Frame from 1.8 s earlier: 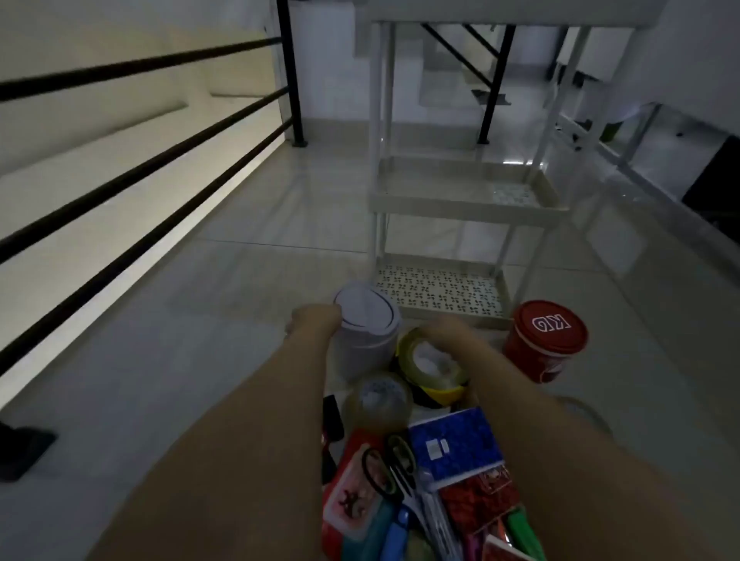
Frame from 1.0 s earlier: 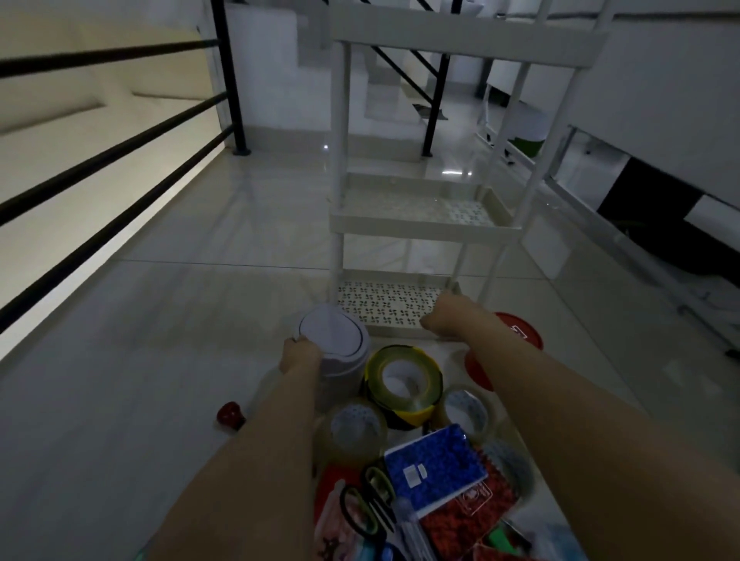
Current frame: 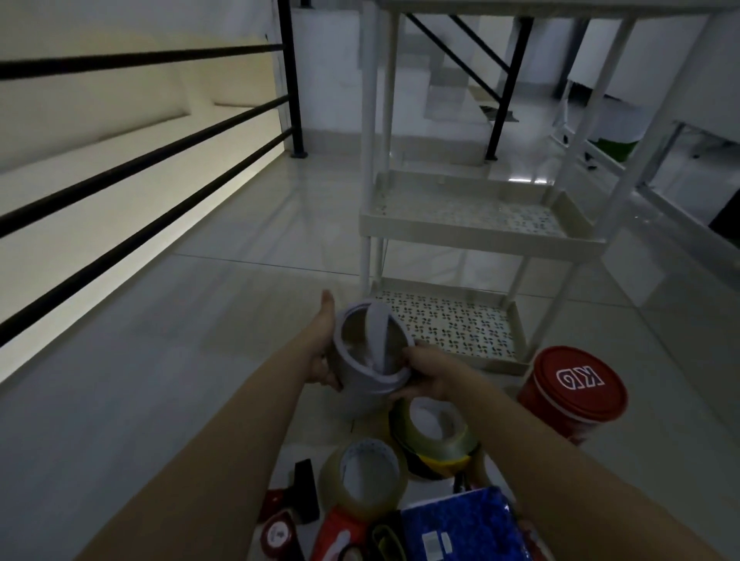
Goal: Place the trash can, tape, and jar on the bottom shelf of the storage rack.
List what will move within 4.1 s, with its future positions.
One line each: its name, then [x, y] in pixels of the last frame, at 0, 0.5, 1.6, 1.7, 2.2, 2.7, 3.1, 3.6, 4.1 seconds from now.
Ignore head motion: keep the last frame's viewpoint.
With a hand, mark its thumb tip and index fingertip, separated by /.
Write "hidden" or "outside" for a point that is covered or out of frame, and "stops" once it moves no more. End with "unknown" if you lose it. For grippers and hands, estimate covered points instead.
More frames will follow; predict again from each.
small gray swing-lid trash can: [370, 353] [445, 297] [393, 289] [393, 289] [409, 288] stops
yellow and black striped tape roll: [435, 431] [435, 431] [435, 431] [435, 431] [433, 422] [436, 379] [458, 365] [441, 329] [497, 331]
left hand: [331, 292]/[353, 331] [416, 281]/[403, 300] [393, 341]/[370, 316] [391, 346]/[370, 329] [419, 416]/[397, 411] [421, 369]/[396, 382] [444, 353]/[430, 376] [422, 321]/[398, 332] [446, 309]/[449, 328]
right hand: [397, 356]/[390, 352] [457, 305]/[458, 309] [391, 291]/[411, 308] [397, 293]/[408, 313] [449, 418]/[466, 410] [447, 362]/[470, 365] [474, 347]/[483, 355] [461, 320]/[466, 327] [504, 315]/[536, 335]

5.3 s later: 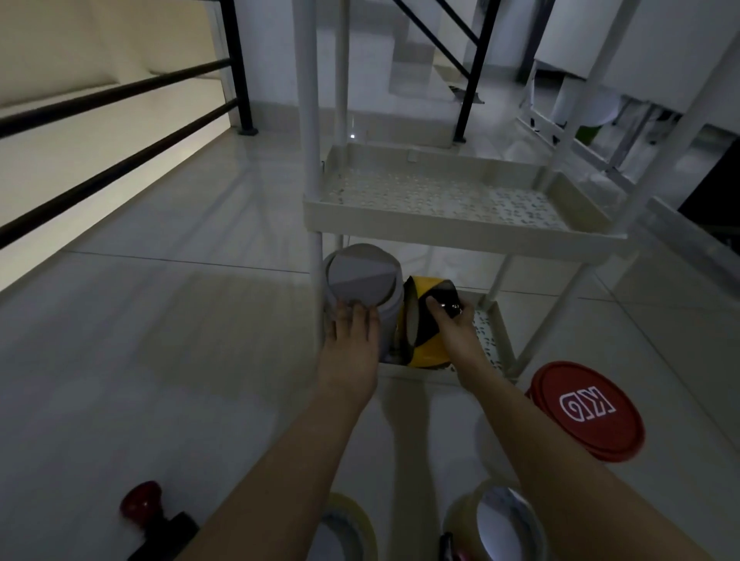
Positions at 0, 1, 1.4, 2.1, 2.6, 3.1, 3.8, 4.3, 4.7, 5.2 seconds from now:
yellow and black striped tape roll: [428, 322] [427, 294] [427, 306] [427, 306] [427, 306] [427, 306] [427, 306] [427, 306] [423, 295] [421, 303]
red lidded jar: [584, 412] [584, 412] [584, 412] [565, 438] [518, 367] [505, 327] [483, 310] [483, 314] [483, 318] [482, 321]
left hand: [351, 398]/[353, 343] [460, 336]/[457, 288] [475, 389]/[474, 340] [454, 401]/[450, 358] [432, 361]/[421, 318] [444, 328]/[452, 280] [420, 348]/[440, 290] [421, 338]/[438, 284] [433, 321]/[436, 288] [424, 367]/[419, 310]
right hand: [423, 295]/[451, 295] [530, 345]/[545, 334] [540, 405]/[642, 350] [534, 420]/[601, 382] [488, 369]/[548, 312] [467, 343]/[516, 306] [443, 313]/[493, 286] [451, 311]/[507, 281] [453, 306]/[507, 286] [464, 329]/[470, 293]

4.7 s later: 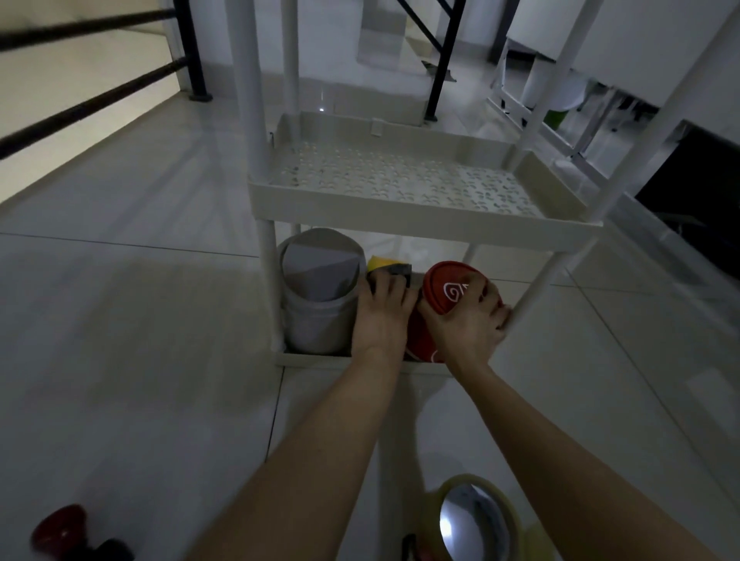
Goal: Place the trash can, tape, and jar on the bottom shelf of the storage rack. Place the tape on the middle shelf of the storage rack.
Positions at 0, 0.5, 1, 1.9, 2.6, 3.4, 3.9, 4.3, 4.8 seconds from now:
yellow and black striped tape roll: [390, 283] [389, 293] [404, 334] stops
clear tape roll: hidden hidden hidden outside outside [370, 350] [359, 357] [362, 329] [359, 306]
clear tape roll: [566, 550] [566, 550] [566, 550] [566, 550] [568, 539] [543, 352] [569, 111] [515, 166] [485, 181]
left hand: [399, 313]/[403, 277] [389, 361]/[385, 301] [397, 330]/[398, 282] [381, 454]/[399, 376] outside/[297, 547] [278, 451]/[319, 403] [304, 420]/[320, 385] [306, 397]/[326, 361] [316, 366]/[338, 340]
right hand: [420, 296]/[476, 275] [432, 319]/[438, 282] [417, 379]/[433, 323] [512, 465]/[499, 379] outside [602, 444]/[564, 356] [599, 176]/[571, 92] [518, 190]/[518, 143] [475, 213]/[483, 172]

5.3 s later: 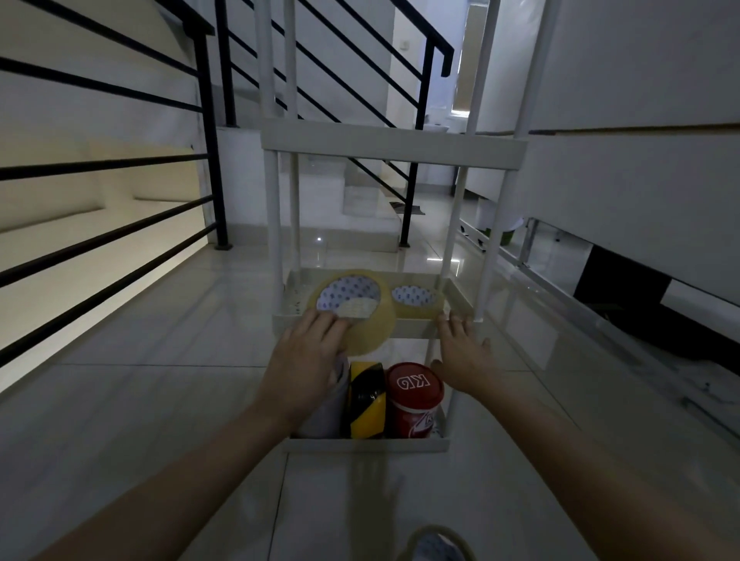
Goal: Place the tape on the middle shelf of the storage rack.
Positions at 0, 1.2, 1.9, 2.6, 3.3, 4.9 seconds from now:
clear tape roll: [437, 545] [437, 545] outside [387, 303] [397, 235] [414, 274]
left hand: [334, 350]/[343, 334] [358, 321]/[353, 299] outside/[378, 534] [357, 301]/[351, 280] [388, 229]/[347, 210] [440, 399]/[428, 371]
right hand: [428, 359]/[440, 308] [430, 369]/[432, 314] outside/[472, 552] [418, 313]/[431, 295] [447, 356]/[448, 308] [421, 454]/[415, 382]

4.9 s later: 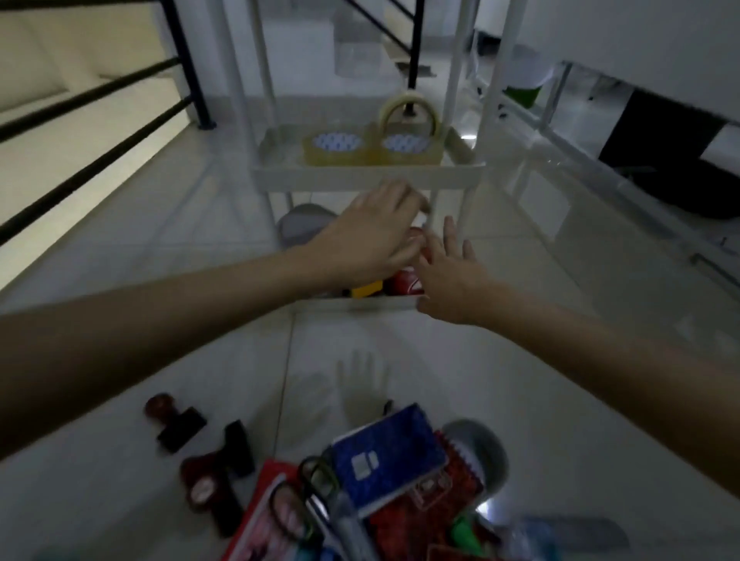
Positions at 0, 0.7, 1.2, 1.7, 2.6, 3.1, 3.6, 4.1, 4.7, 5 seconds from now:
clear tape roll: [476, 456] [476, 456] [476, 456] [476, 456] [485, 294] [333, 41] [351, 28] [333, 80] [338, 63] [333, 69]
red spiral notebook: [425, 500] [425, 500] [425, 500] [453, 472] [410, 449] stops
left hand: [428, 233]/[419, 211] outside unknown
right hand: [413, 296]/[407, 230] outside/[425, 528] unknown

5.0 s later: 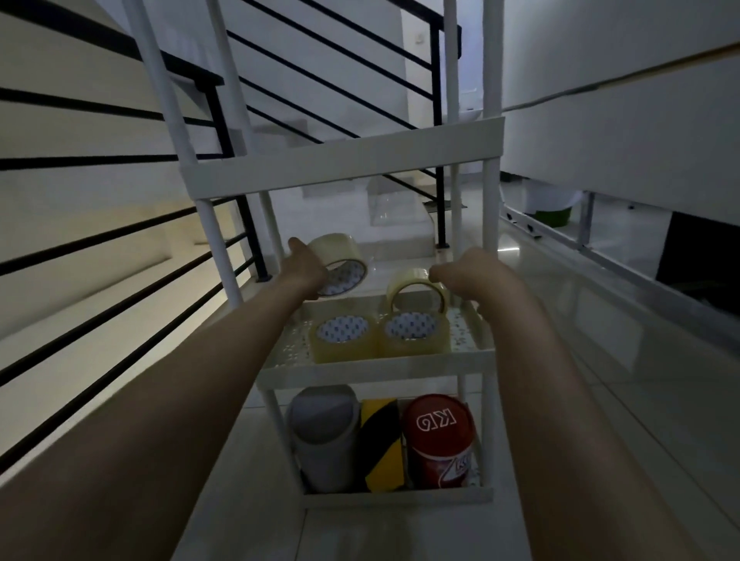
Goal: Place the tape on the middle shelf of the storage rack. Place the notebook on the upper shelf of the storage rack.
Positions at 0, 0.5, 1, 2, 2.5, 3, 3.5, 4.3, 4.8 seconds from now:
clear tape roll: [335, 265] [342, 282] [357, 298] [350, 304] [350, 304] [350, 304] [350, 304] [350, 304] hidden
blue notebook: outside outside outside outside outside outside outside [422, 559] outside
left hand: [324, 272]/[295, 244] [318, 278]/[302, 252] [355, 294]/[335, 273] [297, 547]/[296, 536] outside outside outside outside outside
right hand: [433, 270]/[447, 265] [427, 272]/[438, 278] [422, 275]/[427, 284] [333, 487]/[361, 459] outside outside outside outside outside

